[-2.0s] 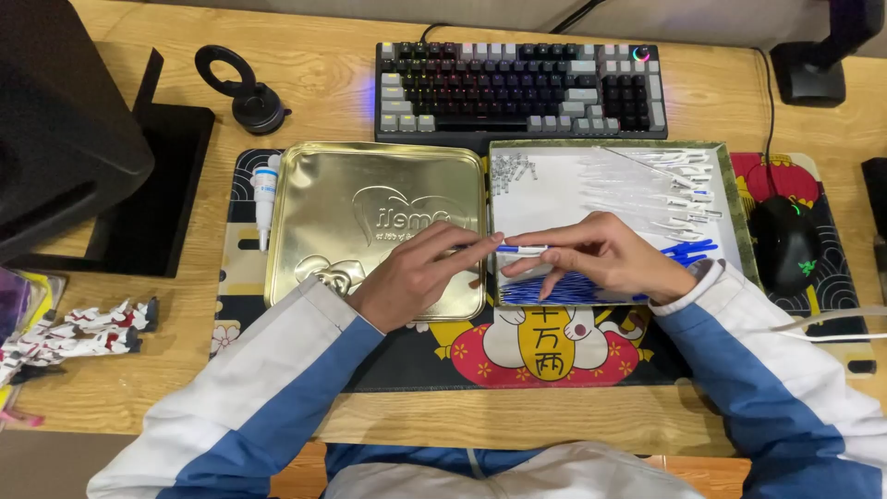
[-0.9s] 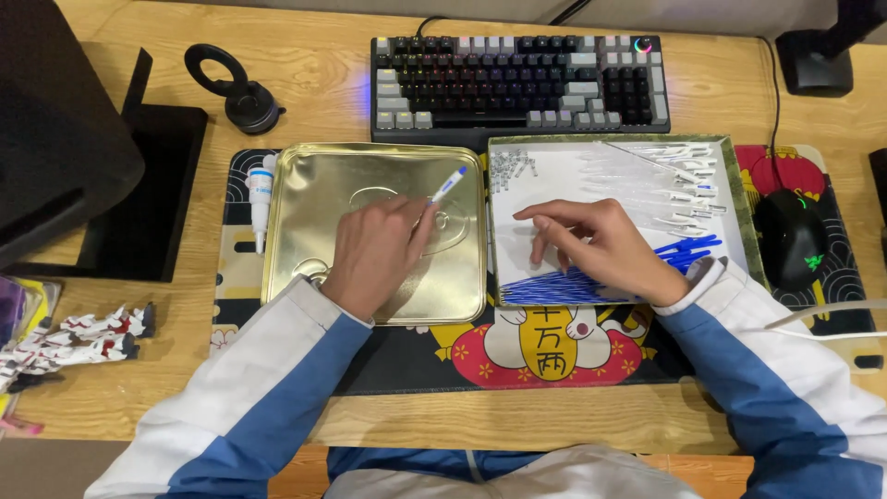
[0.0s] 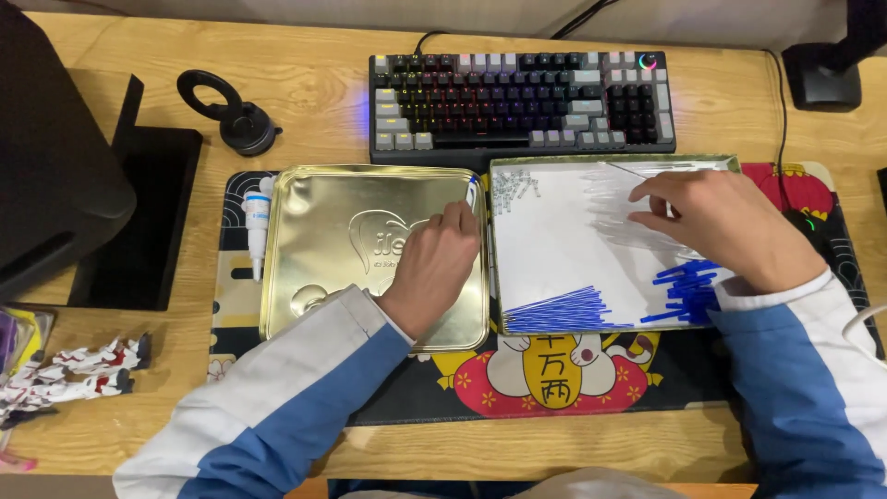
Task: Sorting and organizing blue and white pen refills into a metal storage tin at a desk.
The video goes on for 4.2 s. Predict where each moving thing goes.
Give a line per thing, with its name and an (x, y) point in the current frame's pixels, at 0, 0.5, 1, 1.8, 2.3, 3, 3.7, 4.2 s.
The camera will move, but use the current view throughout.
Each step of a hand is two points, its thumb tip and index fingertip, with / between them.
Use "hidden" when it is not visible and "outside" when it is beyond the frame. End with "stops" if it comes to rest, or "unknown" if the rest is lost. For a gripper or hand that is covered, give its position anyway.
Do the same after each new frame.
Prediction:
clear pen barrel with white clip: hidden hidden (605, 194) (569, 226) (549, 238) (527, 278) (498, 250) (487, 242)
left hand: (439, 238)/(458, 232) (477, 226)/(468, 230) (480, 230)/(471, 217) (477, 229)/(474, 194) (478, 227)/(475, 196) (514, 277)/(525, 254) (469, 266)/(474, 253) (461, 264)/(463, 251)
right hand: (635, 221)/(636, 197) (633, 222)/(642, 210) (611, 218)/(610, 193) (585, 253)/(554, 212) (574, 264)/(543, 222) (529, 288)/(509, 277) (530, 240)/(506, 218) (526, 233)/(517, 211)

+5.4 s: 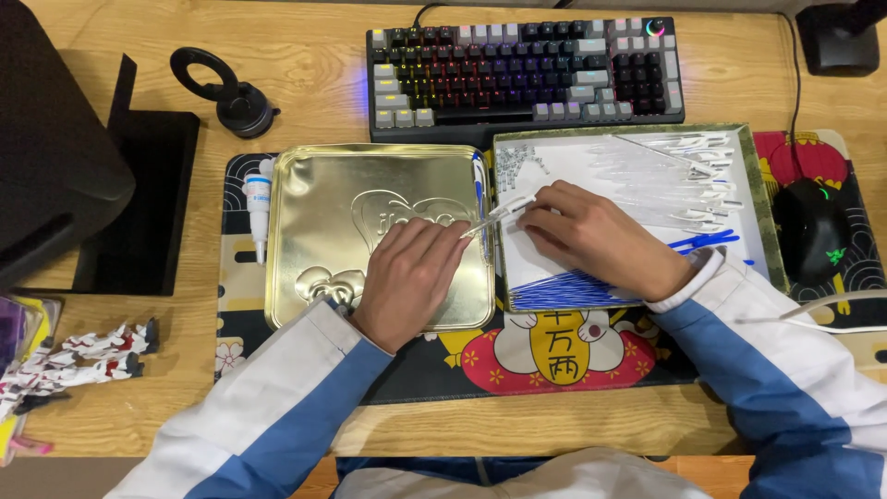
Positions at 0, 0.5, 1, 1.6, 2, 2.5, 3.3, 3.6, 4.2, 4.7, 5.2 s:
small metal spring: hidden hidden (544, 199) (541, 229) hidden hidden hidden hidden (544, 192) stops
right hand: (528, 229)/(523, 226) (545, 229)/(548, 217) (554, 211)/(550, 196) (552, 230)/(542, 228) (520, 284)/(508, 279) (528, 268)/(522, 263) (531, 262)/(524, 254) (537, 240)/(535, 231) (556, 193)/(552, 169) (553, 198)/(545, 173) (555, 193)/(546, 172)

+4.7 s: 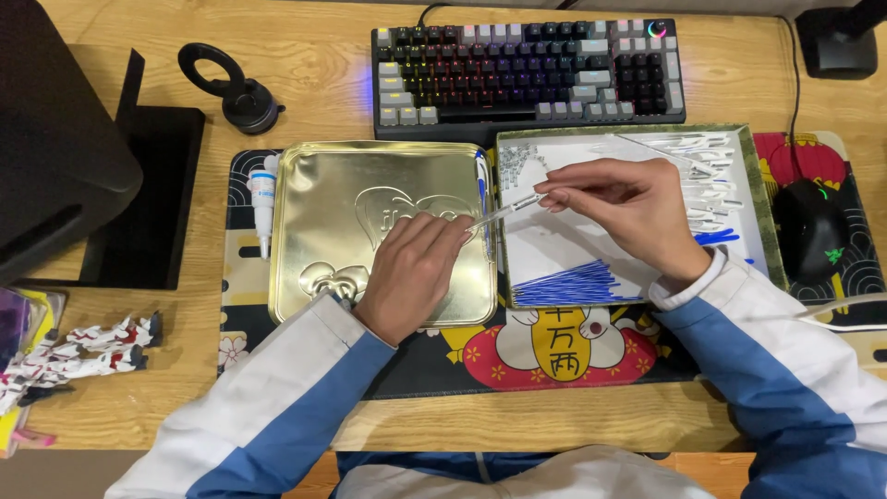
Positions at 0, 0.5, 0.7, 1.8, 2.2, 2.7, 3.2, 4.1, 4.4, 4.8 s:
thin blue ink refill: hidden hidden hidden (562, 290) (577, 261) (625, 203) (630, 162) (585, 202) (485, 234) (488, 235)
right hand: (556, 197)/(548, 172) (558, 192)/(549, 171) (555, 195)/(548, 175) (531, 295)/(521, 286) (550, 278)/(518, 247) (583, 216)/(569, 211) (581, 192)/(561, 194) (550, 245)/(522, 193) (618, 279)/(593, 259) (701, 289)/(683, 263)

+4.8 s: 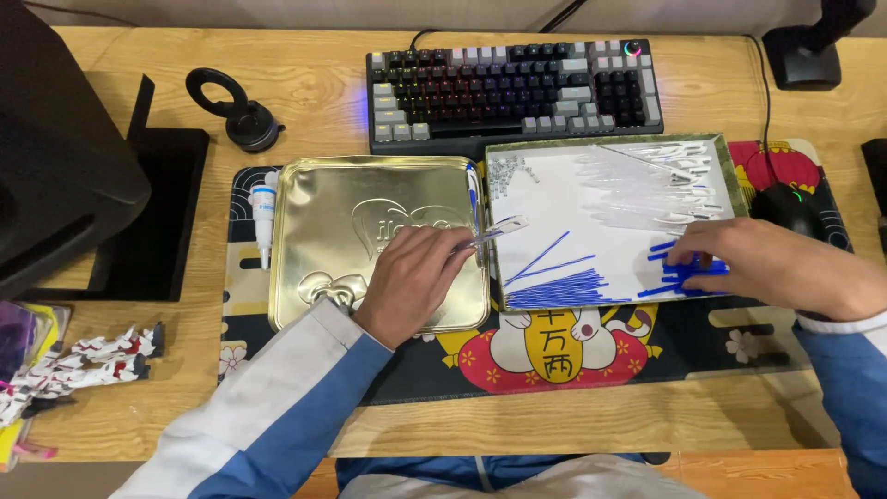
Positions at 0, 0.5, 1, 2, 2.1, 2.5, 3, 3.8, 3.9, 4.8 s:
blue pen plunger: hidden (690, 275) (683, 260) (588, 250) (587, 249) (579, 264) (571, 227) (560, 220) (567, 218) (561, 228)
right hand: (686, 292)/(669, 267) (690, 282)/(686, 278) (689, 275)/(675, 261) (594, 258)/(584, 247) (592, 254)/(584, 246) (578, 255)/(561, 246) (562, 235)/(555, 213) (535, 231)/(529, 223) (547, 227)/(540, 221) (536, 241)/(530, 235)

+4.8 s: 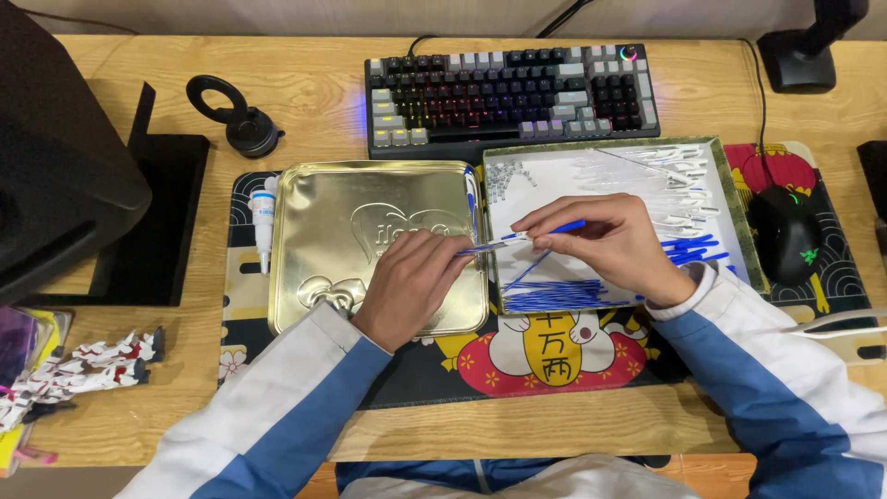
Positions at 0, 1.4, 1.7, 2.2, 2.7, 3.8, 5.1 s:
clear pen barrel with white clip: (489, 247) (497, 262) (500, 259) (507, 254) (434, 229) (473, 187) (472, 187)
thin blue ink refill: (481, 248) (489, 263) (490, 261) (497, 258) hidden hidden hidden
blue pen plunger: (559, 229) (533, 257) (537, 252) (547, 238) (441, 192) (470, 167) (468, 165)
left hand: (466, 260)/(473, 246) (469, 268)/(482, 253) (474, 269)/(487, 252) (482, 271)/(493, 253) (438, 247)/(429, 211) (483, 229)/(478, 187) (494, 228)/(508, 195)
right hand: (535, 242)/(528, 236) (549, 252)/(508, 260) (532, 270)/(506, 251) (520, 255)/(505, 239) (537, 235)/(510, 232) (611, 230)/(599, 211) (588, 240)/(586, 225)

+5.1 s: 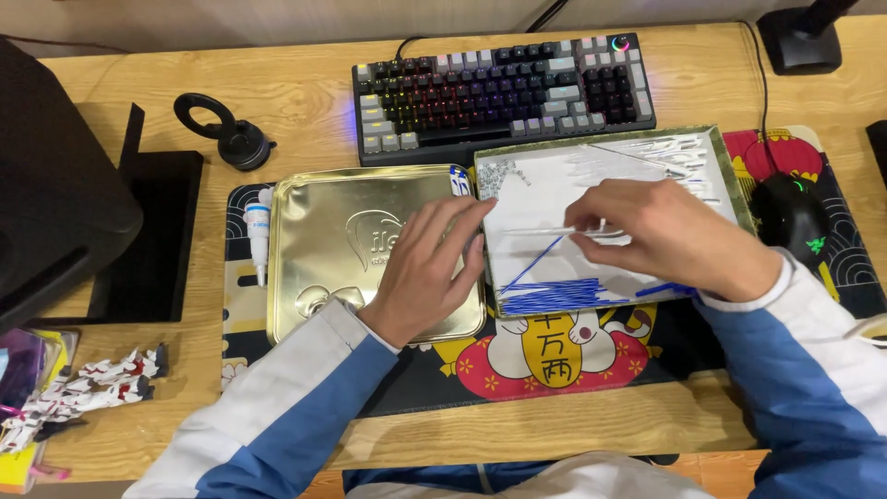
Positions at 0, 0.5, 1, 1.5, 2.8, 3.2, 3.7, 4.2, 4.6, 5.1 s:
clear pen barrel with white and blue clip: (547, 231) (533, 248) (512, 227) (522, 232) (518, 239) (516, 240) (516, 241) (507, 223) stops
small metal spring: hidden hidden hidden hidden hidden hidden (533, 195) (552, 187) (555, 193) (551, 201)
left hand: (477, 237)/(490, 204) (489, 265)/(502, 246) (474, 253)/(485, 232) (482, 255)/(493, 236) (484, 261)/(494, 244) (482, 262)/(492, 246) (482, 263)/(492, 246) (471, 253)/(482, 234) stops
right hand: (575, 245)/(573, 229) (535, 257)/(530, 240) (525, 290)/(533, 274) (541, 233)/(543, 221) (558, 220)/(544, 215) (554, 207)/(542, 204) (554, 213)/(544, 202) (564, 184)/(559, 174) (565, 189)/(562, 184) (561, 199)/(554, 198)

